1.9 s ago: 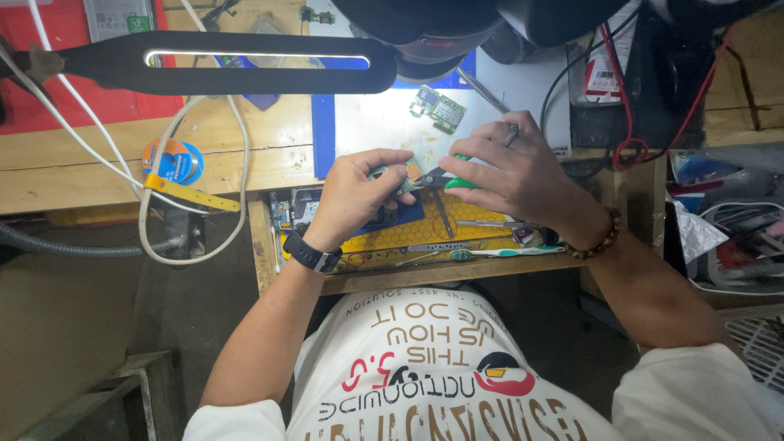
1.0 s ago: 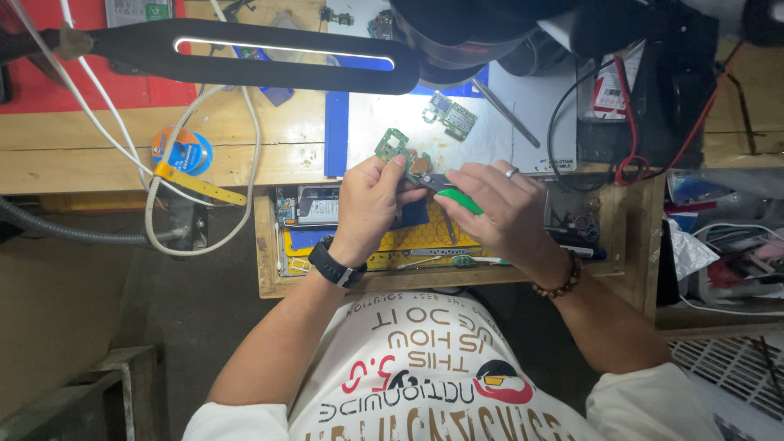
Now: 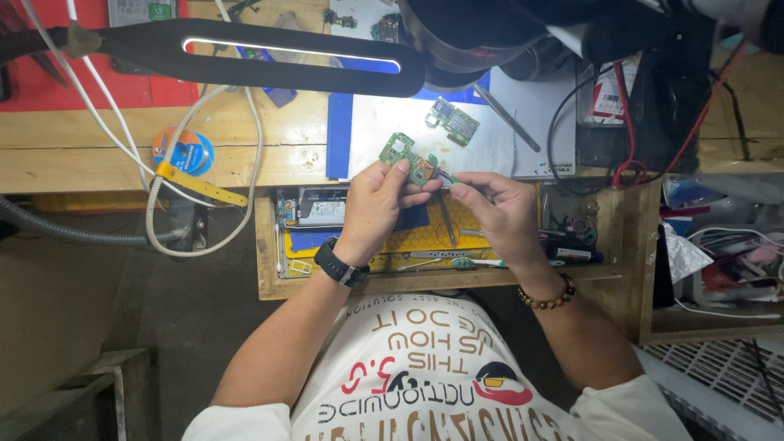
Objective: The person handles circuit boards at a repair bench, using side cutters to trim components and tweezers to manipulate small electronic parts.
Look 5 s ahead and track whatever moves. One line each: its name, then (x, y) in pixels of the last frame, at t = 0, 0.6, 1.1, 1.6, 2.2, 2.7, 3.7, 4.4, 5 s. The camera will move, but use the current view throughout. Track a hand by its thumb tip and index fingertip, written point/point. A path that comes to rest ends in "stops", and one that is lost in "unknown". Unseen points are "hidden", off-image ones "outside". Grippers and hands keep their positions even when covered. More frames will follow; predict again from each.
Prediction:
green circuit board with square cutout: (408, 158) (406, 154) (409, 158) (404, 166) (400, 168) stops
left hand: (403, 160)/(416, 175) (400, 158)/(414, 171) (408, 167)/(422, 166) (415, 174)/(399, 143) (411, 173)/(400, 144) (414, 175)/(401, 150) (413, 174)/(402, 149) (415, 180)/(405, 153) (413, 181)/(403, 153)
right hand: (456, 190)/(454, 178) (462, 195)/(473, 171) (457, 203)/(471, 179) (459, 207)/(474, 180) (457, 203)/(470, 174) (460, 202)/(471, 170) (455, 202)/(471, 169) (457, 204)/(472, 173) (456, 208)/(471, 179)

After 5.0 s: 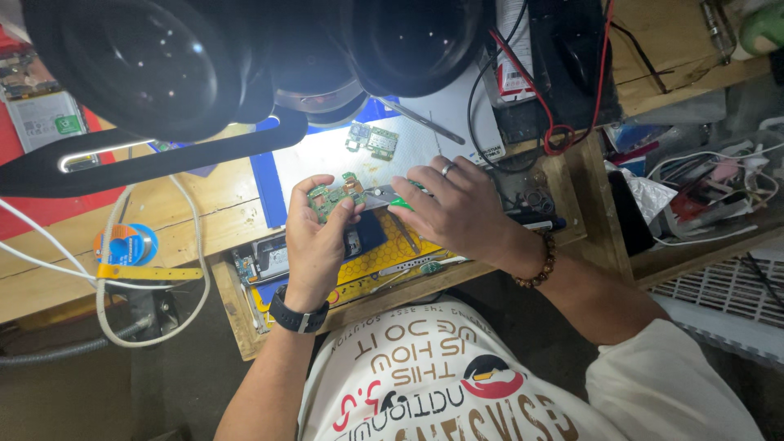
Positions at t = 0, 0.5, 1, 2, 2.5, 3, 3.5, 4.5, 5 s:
green-handled side cutters: (397, 197) (397, 198) (400, 199) (409, 196) (401, 191) (395, 194) (393, 193) (371, 197) (376, 190)
green circuit board with square cutout: (336, 196) (335, 197) (336, 195) (342, 195) (341, 192) (339, 193) (340, 191) (322, 168) (322, 165)
small copper-coloured shield piece: (353, 187) (352, 188) (353, 186) (359, 187) (360, 185) (359, 187) (358, 186) (343, 173) (342, 172)
left hand: (351, 201)/(334, 178) (353, 198)/(333, 178) (354, 197)/(334, 175) (359, 199)/(341, 176) (357, 195)/(338, 171) (356, 196)/(339, 173) (355, 198)/(340, 175) (324, 175)/(341, 187) (327, 173)/(343, 186)
right hand: (397, 214)/(397, 182) (395, 214)/(395, 184) (393, 210)/(397, 186) (403, 206)/(398, 194) (406, 209)/(398, 173) (401, 212)/(392, 176) (398, 214)/(390, 178) (372, 205)/(374, 179) (373, 203)/(376, 179)

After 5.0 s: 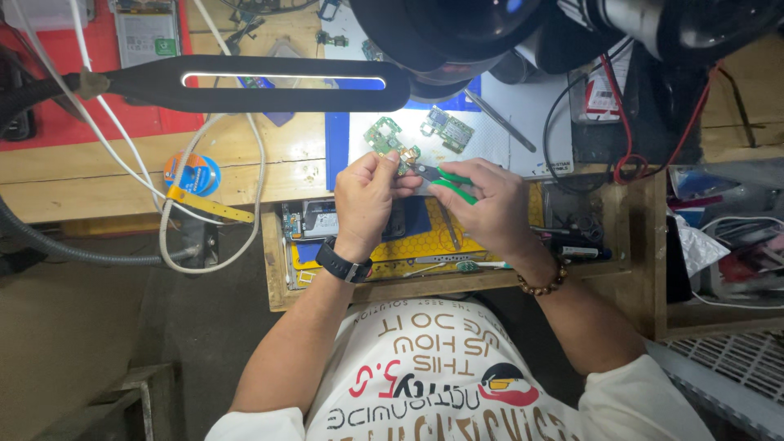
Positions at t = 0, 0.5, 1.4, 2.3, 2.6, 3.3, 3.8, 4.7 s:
green-handled side cutters: (445, 179) (455, 175) (507, 196) (614, 255) (583, 256) (509, 232) (555, 222) (555, 222)
green circuit board with square cutout: (391, 143) (392, 143) (388, 137) (389, 134) (383, 137) (383, 119) (380, 124) (397, 134)
small copper-coloured shield piece: (408, 154) (412, 154) (468, 168) hidden hidden hidden hidden hidden
left hand: (394, 151)/(405, 168) (395, 153)/(406, 169) (393, 155)/(401, 144) (382, 142)/(372, 102) (369, 132)/(368, 112) (370, 135)/(360, 119) (368, 141)/(355, 132) (387, 152)/(369, 127)
right hand: (434, 191)/(443, 168) (445, 180)/(442, 166) (487, 205)/(504, 180) (602, 266)/(630, 247) (566, 261)/(591, 238) (506, 225)/(520, 209) (434, 156)/(446, 125) (420, 146)/(428, 128)

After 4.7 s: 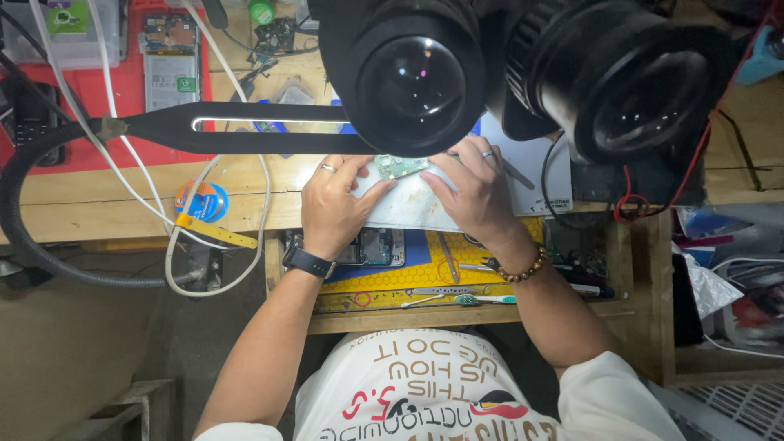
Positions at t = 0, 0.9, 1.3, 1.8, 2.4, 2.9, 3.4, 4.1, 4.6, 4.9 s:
left hand: (390, 182)/(374, 158) (392, 181)/(374, 158) (390, 181)/(375, 155) (391, 179)/(373, 150) (385, 174)/(374, 148) (383, 169)/(376, 144) (382, 170)/(374, 141) (383, 172)/(374, 140) (385, 173)/(376, 146) (390, 180)/(376, 152)

